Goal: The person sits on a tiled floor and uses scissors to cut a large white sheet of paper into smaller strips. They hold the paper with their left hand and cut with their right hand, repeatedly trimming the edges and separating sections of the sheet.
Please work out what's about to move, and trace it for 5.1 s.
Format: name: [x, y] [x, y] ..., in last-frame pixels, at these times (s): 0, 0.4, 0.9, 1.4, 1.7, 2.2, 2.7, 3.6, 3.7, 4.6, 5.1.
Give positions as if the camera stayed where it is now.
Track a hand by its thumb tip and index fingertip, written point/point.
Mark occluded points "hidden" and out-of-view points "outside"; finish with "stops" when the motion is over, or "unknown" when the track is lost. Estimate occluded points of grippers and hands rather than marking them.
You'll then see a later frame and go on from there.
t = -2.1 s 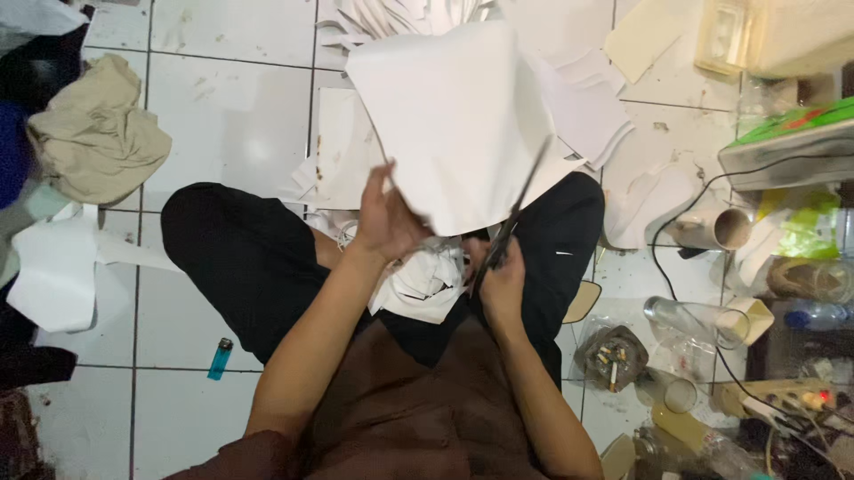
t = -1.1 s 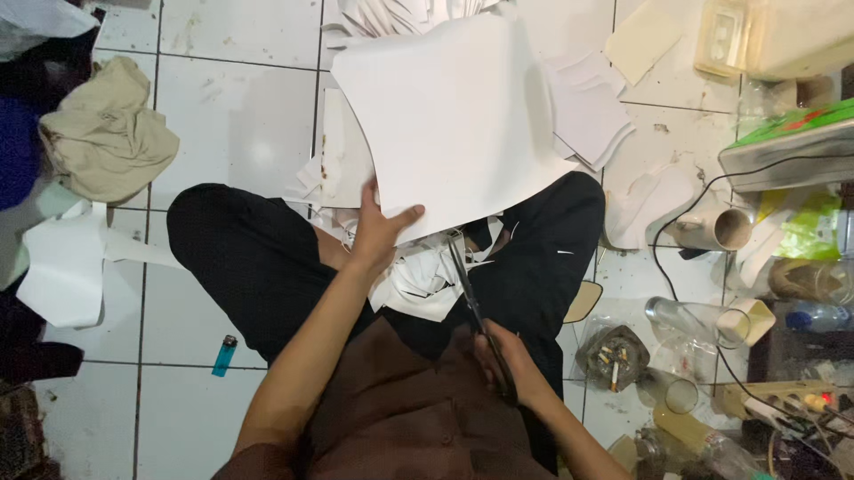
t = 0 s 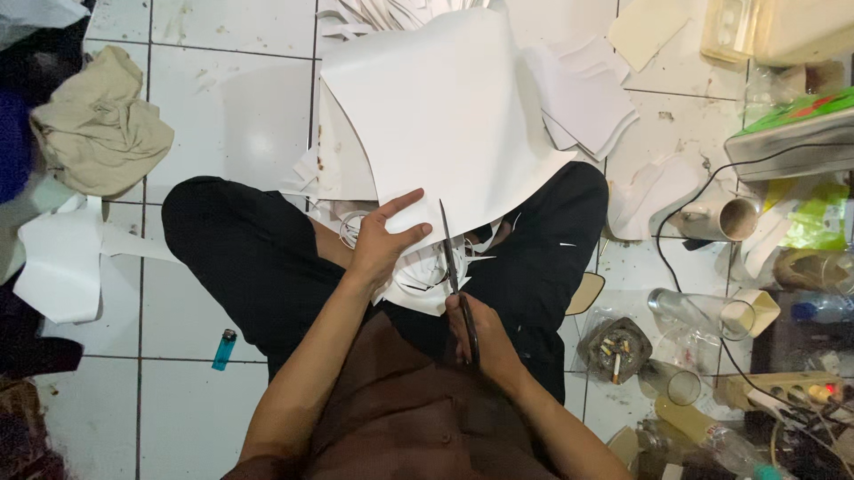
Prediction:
large black scissors: [455, 285] [451, 284] [448, 257] [450, 257] [446, 237] [448, 236] [442, 214] [438, 187] [439, 188] [421, 151] [417, 151]
left hand: [432, 233]/[417, 194] [427, 211]/[413, 179] [429, 216]/[414, 184] [423, 205]/[407, 174] [423, 211]/[406, 177] [417, 195]/[399, 163] [416, 200]/[398, 168] [408, 189]/[388, 158] [408, 190]/[389, 158] [405, 191]/[385, 158] [400, 192]/[381, 161]
right hand: [450, 300]/[451, 332] [450, 294]/[450, 332] [441, 273]/[444, 313] [437, 278]/[448, 317] [439, 245]/[445, 296] [441, 248]/[453, 292] [436, 217]/[443, 268] [435, 190]/[450, 240] [435, 193]/[451, 240] [416, 166]/[434, 206] [415, 154]/[437, 197]

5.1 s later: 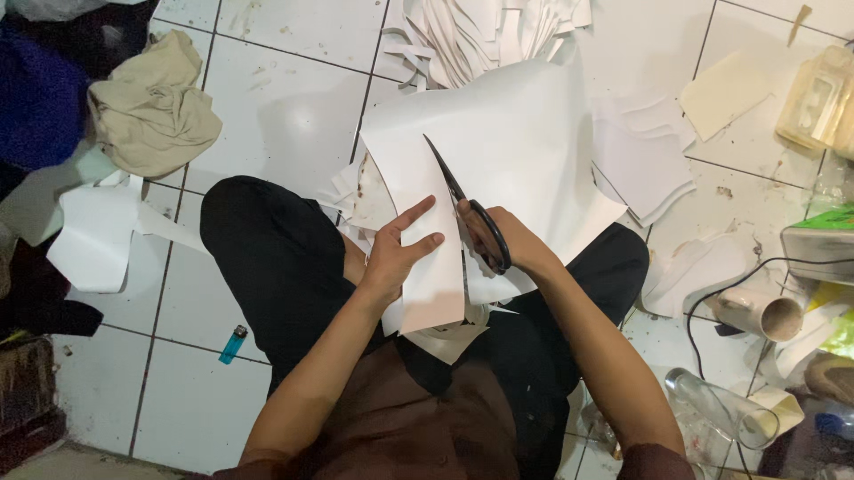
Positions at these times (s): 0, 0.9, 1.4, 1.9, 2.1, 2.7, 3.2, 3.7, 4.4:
large black scissors: [462, 200] [439, 167] [498, 150] [513, 352] [494, 419] [497, 460] [501, 466] [503, 415] [513, 435]
large white paper sheet: [488, 173] [499, 177] [524, 192] stops
white paper strip: hidden [419, 240] [418, 256] [420, 296] [413, 361] [454, 387] [458, 385] [469, 406] [487, 421]
left hand: [437, 241]/[423, 202] [441, 257]/[430, 215] [425, 304]/[435, 272] [427, 336]/[426, 279] [424, 393]/[426, 360] [449, 430]/[464, 400] [455, 423]/[467, 398] [468, 409]/[486, 355] [484, 429]/[506, 363]
right hand: [460, 204]/[473, 250] [429, 173]/[448, 222] [442, 202]/[461, 199] [523, 439]/[470, 367] outside/[464, 413] outside/[482, 475] outside [486, 478]/outside outside/[482, 467]

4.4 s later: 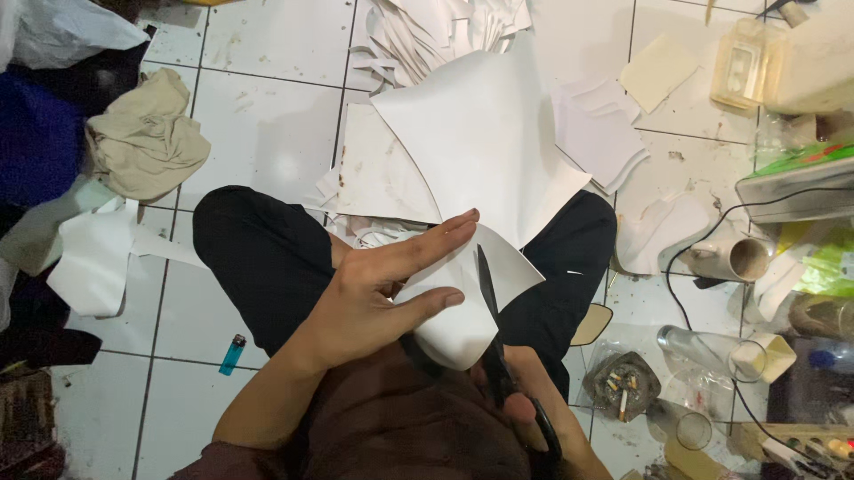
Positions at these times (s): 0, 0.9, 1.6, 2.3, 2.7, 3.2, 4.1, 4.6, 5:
large black scissors: [496, 340] [497, 328] [483, 336] [486, 334] [513, 319] [606, 244] [462, 316] stops
white paper strip: [460, 293] [470, 290] [415, 286] [399, 289] [401, 300] [463, 261] [385, 197] [389, 188] [395, 198]
left hand: [461, 307]/[469, 234] [471, 308]/[465, 234] [448, 265]/[451, 226] [447, 256]/[451, 272] [461, 299]/[449, 264] [430, 353]/[432, 242] [428, 252]/[401, 177] [434, 251]/[412, 180] [434, 252]/[413, 176]
right hand: [521, 409]/[476, 385] [495, 391]/[440, 336] [489, 403]/[488, 388] [491, 384]/[471, 379] [521, 344]/[502, 376] [494, 290]/[514, 273] [472, 379]/[443, 345] [463, 366]/[421, 335] [450, 358]/[432, 328]

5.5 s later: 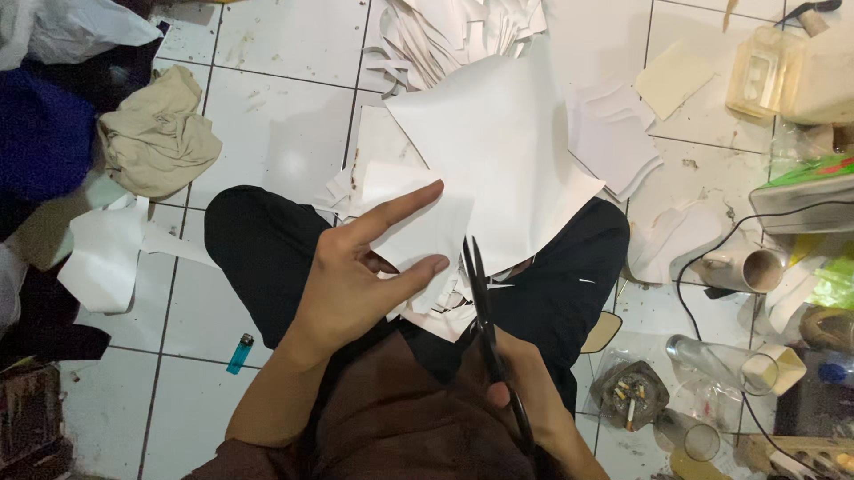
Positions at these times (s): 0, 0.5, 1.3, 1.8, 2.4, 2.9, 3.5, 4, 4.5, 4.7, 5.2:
large black scissors: [484, 331] [483, 326] [494, 345] [495, 346] [498, 350] [499, 351] [498, 343] [496, 343] [498, 341] [497, 339] [492, 347]
white paper strip: [416, 227] [432, 223] [427, 248] [437, 241] [429, 241] [430, 245] [436, 258] [431, 246] [436, 235] [438, 226] [435, 245]
left hand: [442, 267]/[436, 198] [456, 271]/[446, 196] [437, 277]/[439, 202] [448, 291]/[448, 202] [446, 286]/[439, 205] [452, 288]/[439, 207] [459, 307]/[446, 210] [441, 286]/[414, 204] [453, 301]/[439, 205] [453, 300]/[442, 206] [453, 286]/[442, 194]
right hand: [503, 391]/[472, 378] [502, 394]/[449, 343] [522, 410]/[500, 412] [499, 394]/[473, 382] [528, 416]/[485, 362] [511, 415]/[486, 411] [481, 390]/[495, 396] [495, 409]/[498, 421] [478, 394]/[477, 396] [480, 404]/[498, 414] [468, 394]/[451, 370]

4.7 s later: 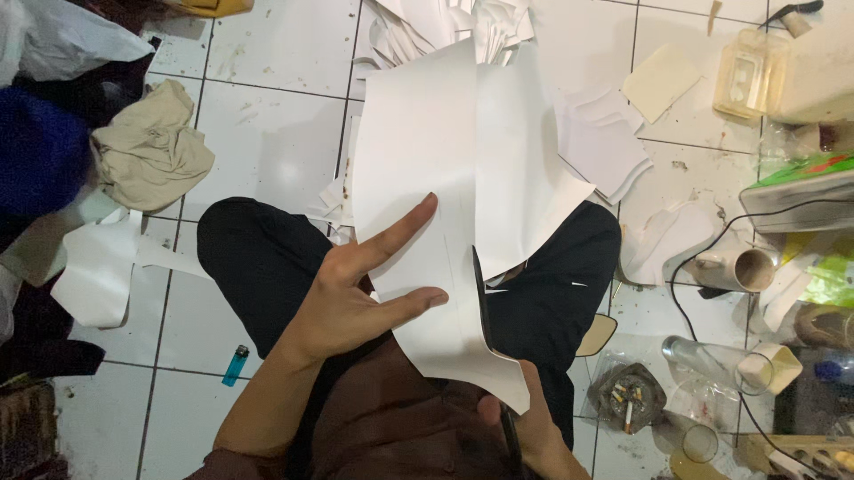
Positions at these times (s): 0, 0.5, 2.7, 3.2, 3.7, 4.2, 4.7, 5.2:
white paper strip: [424, 233] [421, 252] [438, 302] [445, 318] [445, 305] [426, 323] stops
left hand: [441, 307]/[427, 214] [440, 293]/[426, 202] [449, 297]/[439, 227] [454, 309]/[439, 240] [456, 308]/[442, 240] [431, 304]/[449, 241] stops
right hand: [474, 409]/[492, 419] [461, 400]/[444, 376] unknown

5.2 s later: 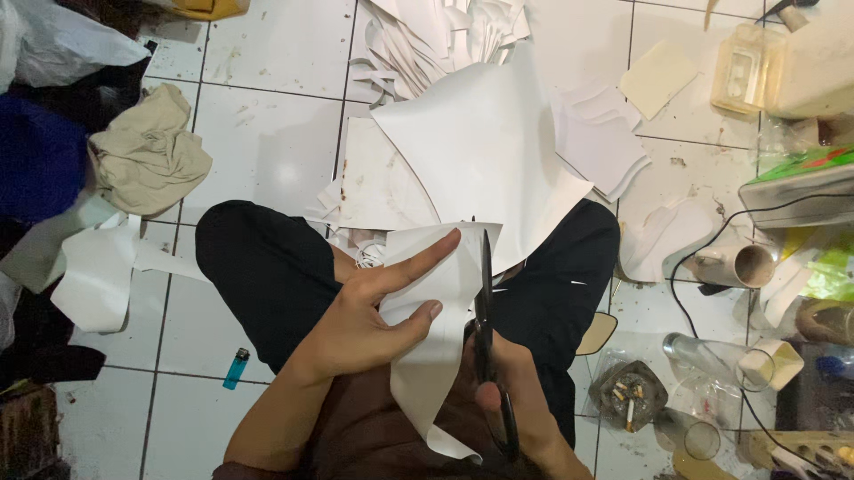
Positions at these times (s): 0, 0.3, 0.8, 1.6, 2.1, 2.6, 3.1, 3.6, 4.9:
large black scissors: [484, 331] [485, 328] [483, 321] [608, 250] [488, 283] [471, 299] [473, 297] [467, 322] [487, 326]
white paper strip: [430, 327] [430, 327] [432, 328] [482, 255] [403, 195] [426, 216] [425, 215] [428, 211] [431, 239]
left hand: [436, 311]/[452, 244] [438, 312]/[451, 243] [437, 314]/[454, 243] [476, 342]/[449, 233] [431, 234]/[396, 190] [452, 254]/[420, 209] [451, 255]/[420, 211] [437, 265]/[425, 184] [452, 283]/[427, 219]
right hand: [492, 393]/[460, 377] [491, 399]/[483, 389] [478, 375]/[477, 387] [501, 283]/[512, 270] [484, 345]/[454, 291] [482, 366]/[435, 325] [460, 344]/[459, 352] [491, 387]/[462, 377] [488, 375]/[478, 372]

